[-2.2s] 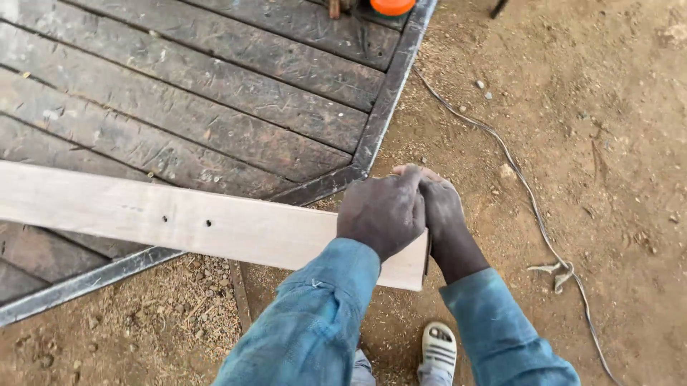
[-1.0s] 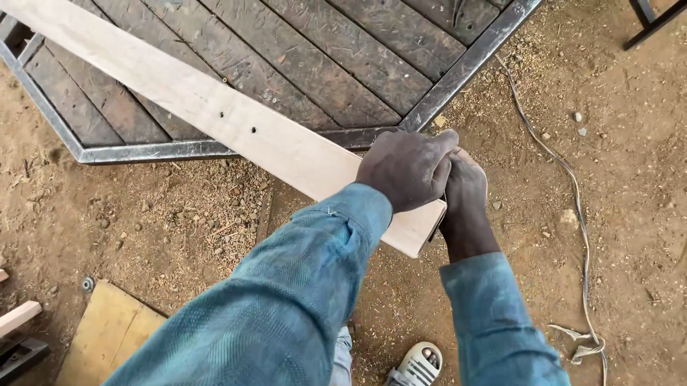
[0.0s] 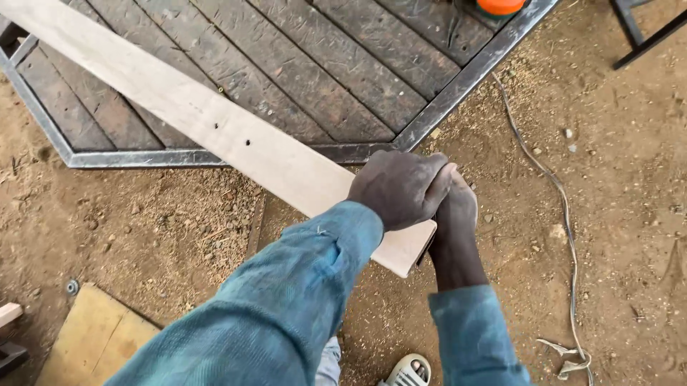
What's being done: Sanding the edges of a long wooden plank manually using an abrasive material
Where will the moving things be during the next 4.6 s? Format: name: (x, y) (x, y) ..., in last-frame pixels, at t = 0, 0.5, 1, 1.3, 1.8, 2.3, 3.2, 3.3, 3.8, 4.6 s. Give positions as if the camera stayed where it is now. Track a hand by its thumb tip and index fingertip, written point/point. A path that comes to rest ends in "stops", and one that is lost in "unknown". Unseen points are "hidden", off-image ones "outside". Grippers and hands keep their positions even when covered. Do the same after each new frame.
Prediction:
long pale wooden plank: (215, 123) (227, 120) (226, 121) (238, 118) (261, 126) (277, 135) (295, 156) (294, 147) (290, 154) (293, 153)
dark sandpaper piece: (425, 250) (435, 245) (439, 243) (441, 242) (431, 239) (422, 241) (419, 242) (432, 230) (416, 235) (402, 253)
left hand: (455, 172)/(436, 179) (461, 164)/(451, 162) (453, 163)/(445, 162) (463, 161)/(453, 157) (466, 164)/(450, 150) (458, 160)/(440, 168) (455, 163)/(431, 176) (455, 164)/(431, 174) (453, 167)/(431, 176) (449, 165)/(429, 176)
right hand: (436, 177)/(439, 179) (430, 186)/(434, 186) (428, 185)/(436, 188) (421, 185)/(428, 189) (421, 177)/(426, 186) (421, 189)/(425, 190) (439, 179)/(432, 168) (439, 177)/(433, 166) (409, 193)/(406, 186) (408, 205)/(402, 208)

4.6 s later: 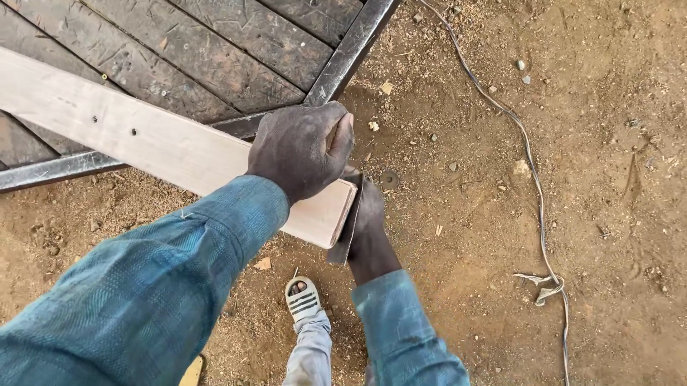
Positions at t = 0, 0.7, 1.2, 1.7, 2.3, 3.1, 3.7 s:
long pale wooden plank: (150, 140) (162, 146) (153, 143) (153, 139) (163, 146) (156, 140) (74, 110)
dark sandpaper piece: (347, 225) (334, 242) (327, 266) (336, 241) (323, 273) (327, 330) (359, 287)
right hand: (342, 173)/(339, 178) (395, 179)/(381, 188) (377, 190)/(357, 200) (354, 204)/(323, 214) (361, 205)/(345, 199) (344, 277)/(329, 275) (366, 209)/(361, 190)

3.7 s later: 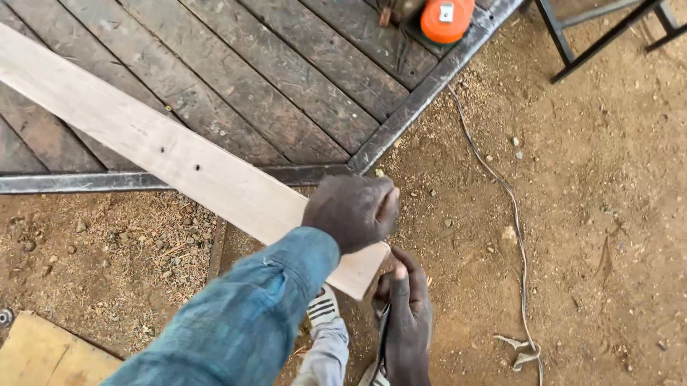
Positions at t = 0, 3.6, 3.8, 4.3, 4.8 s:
long pale wooden plank: (172, 152) hidden hidden hidden (67, 66)
dark sandpaper piece: (382, 338) hidden hidden hidden (398, 236)

